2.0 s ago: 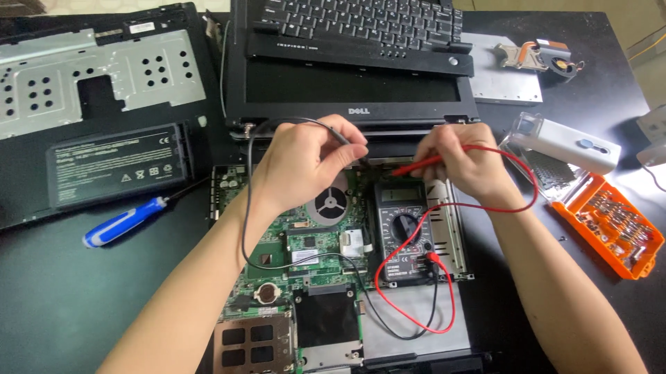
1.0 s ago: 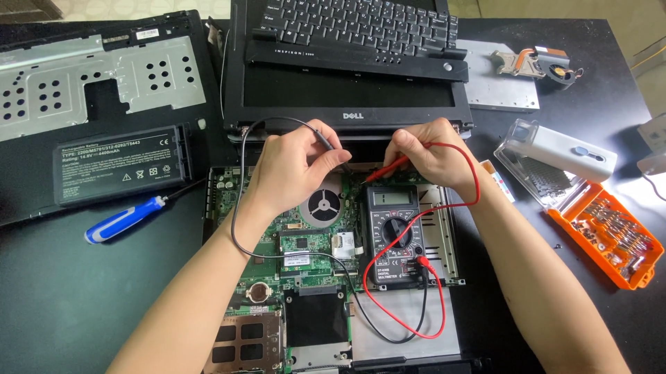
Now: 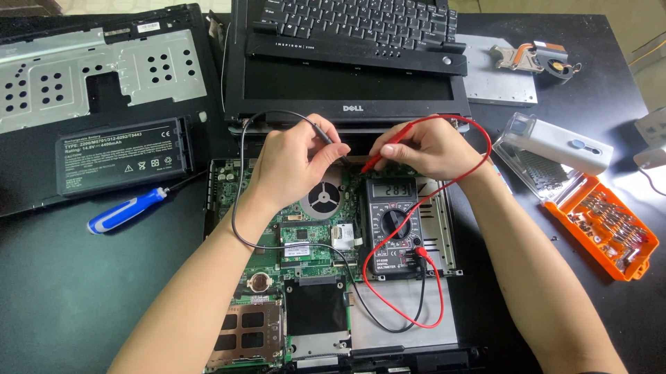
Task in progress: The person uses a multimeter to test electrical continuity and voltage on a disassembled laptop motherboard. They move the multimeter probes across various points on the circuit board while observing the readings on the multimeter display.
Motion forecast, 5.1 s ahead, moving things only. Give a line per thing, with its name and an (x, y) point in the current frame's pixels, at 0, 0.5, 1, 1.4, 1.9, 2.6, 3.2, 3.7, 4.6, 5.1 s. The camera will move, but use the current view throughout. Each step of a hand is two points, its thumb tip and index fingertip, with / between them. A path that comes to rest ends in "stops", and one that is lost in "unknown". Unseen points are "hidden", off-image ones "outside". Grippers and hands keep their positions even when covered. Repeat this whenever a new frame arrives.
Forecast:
left hand: (343, 145)/(336, 145) (341, 146)/(334, 146) (341, 148)/(332, 146) (342, 148)/(333, 144) (343, 149)/(334, 145) (343, 149)/(334, 146) (344, 152)/(333, 149) (346, 151)/(334, 149) (342, 156)/(338, 149) (334, 138)/(333, 118)
right hand: (380, 152)/(371, 153) (377, 147)/(375, 148) (378, 151)/(384, 137) (382, 145)/(390, 130) (380, 146)/(389, 134) (382, 146)/(391, 138) (385, 145)/(392, 138) (387, 145)/(394, 137) (384, 144)/(391, 136) (381, 145)/(389, 133)

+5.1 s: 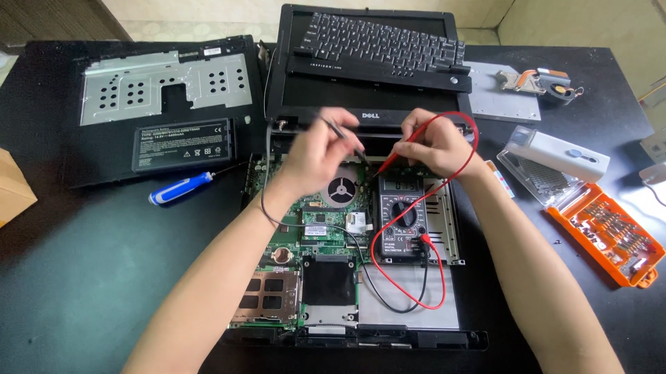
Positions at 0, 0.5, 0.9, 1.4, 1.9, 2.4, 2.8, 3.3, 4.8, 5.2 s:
black multimeter probe: (347, 139) (266, 159) (323, 173) (305, 165) (302, 168) (296, 181) (297, 181) (287, 176) (264, 179) (259, 187)
red multimeter probe: (399, 152) (485, 128) (540, 122) hidden hidden hidden hidden hidden (540, 134) (532, 128)
left hand: (356, 139)/(356, 124) (264, 141)/(273, 134) (329, 172)/(336, 178) (319, 168)/(311, 175) (319, 173)/(303, 187) (306, 194)/(311, 190) (305, 190)/(310, 196) (299, 186)/(298, 193) (274, 186)/(274, 197) (270, 204)/(278, 188)
right hand: (396, 151)/(403, 141) (491, 119)/(490, 116) (549, 112)/(530, 106) (549, 123)/(553, 132) (547, 118)/(544, 127) (547, 126)/(556, 138) (547, 126)/(552, 139) unknown

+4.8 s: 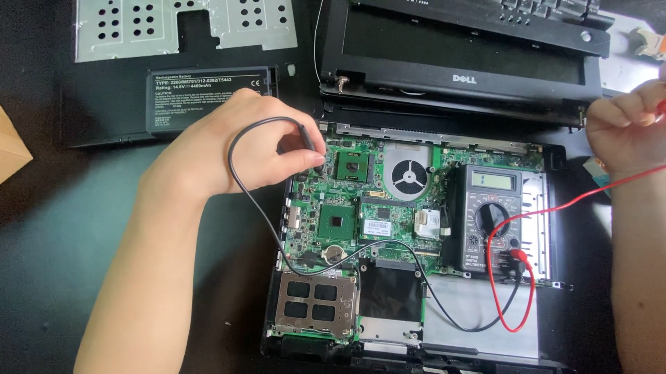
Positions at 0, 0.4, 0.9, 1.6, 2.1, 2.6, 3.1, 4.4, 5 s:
black multimeter probe: (310, 148) (301, 155) (317, 157) (303, 169) (307, 146) stops
red multimeter probe: (661, 108) outside (664, 92) (646, 89) (633, 74) (476, 174) (506, 153) (363, 132) (390, 114)
left hand: (318, 155)/(315, 168) (311, 178)/(320, 156) (331, 172)/(327, 169) (307, 183)/(318, 158) (240, 84)/(244, 82) (445, 213)/(448, 191) (380, 136)/(377, 129) (277, 65)/(295, 68) (269, 66)/(291, 71)
right hand: outside/(665, 107) outside outside outside/(660, 75) outside/(652, 65) (520, 163)/(471, 156) (503, 166)/(517, 152) (371, 133)/(358, 128) (390, 118)/(393, 111)

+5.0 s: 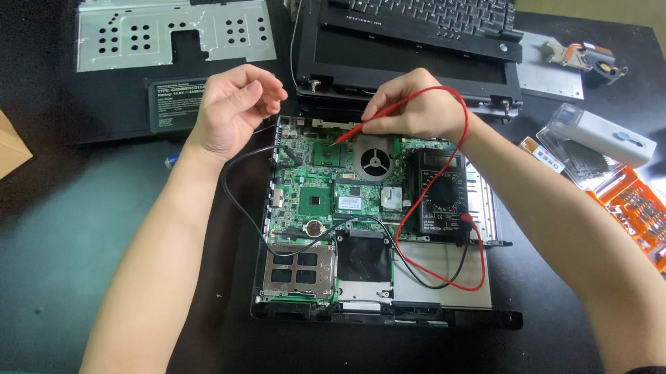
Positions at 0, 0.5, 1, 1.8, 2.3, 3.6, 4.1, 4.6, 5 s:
red multimeter probe: (362, 125) (363, 121) (365, 122) (362, 123) (347, 127) (348, 129) (348, 131) (548, 94) (519, 105)
left hand: (261, 86)/(278, 90) (290, 101)/(309, 99) (307, 112)/(318, 105) (306, 114)/(319, 106) (305, 111)/(320, 107) (307, 113)/(320, 108) (305, 112)/(319, 104) (308, 109)/(322, 100) (312, 117)/(326, 110)
right hand: (362, 128)/(365, 122) (359, 125)/(356, 123) (363, 125)/(365, 127) (359, 125)/(359, 128) (346, 134)/(343, 133) (347, 138)/(344, 136) (345, 134)/(338, 129) (554, 104)/(562, 101) (526, 120)/(529, 102)

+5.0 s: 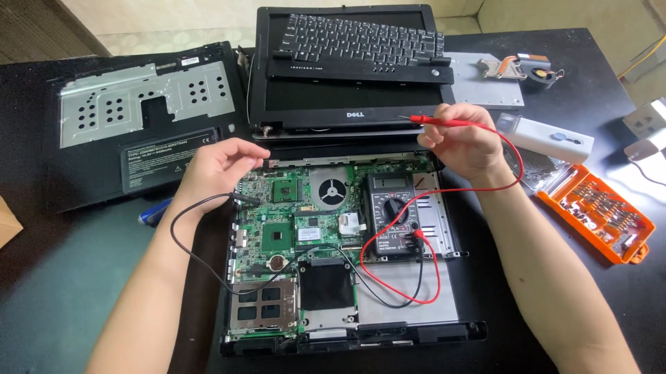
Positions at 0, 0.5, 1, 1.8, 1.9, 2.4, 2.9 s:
red multimeter probe: (439, 122) (415, 137) (404, 143) (398, 143) (397, 142) (308, 188) (284, 201)
blue-handled screwdriver: (155, 213) (155, 213) (155, 213) (168, 207) (174, 211) (166, 220) (166, 220)
left hand: (254, 158)/(266, 150) (285, 169)/(277, 164) (274, 164)/(271, 165) (185, 202)/(193, 193) (189, 205)/(193, 194) (220, 225)/(227, 183) (245, 222)/(255, 194)
right hand: (449, 134)/(445, 118) (426, 135)/(413, 133) (416, 138)/(404, 139) (411, 139)/(399, 137) (405, 140)/(397, 137) (311, 186)/(300, 183) (293, 207)/(278, 203)

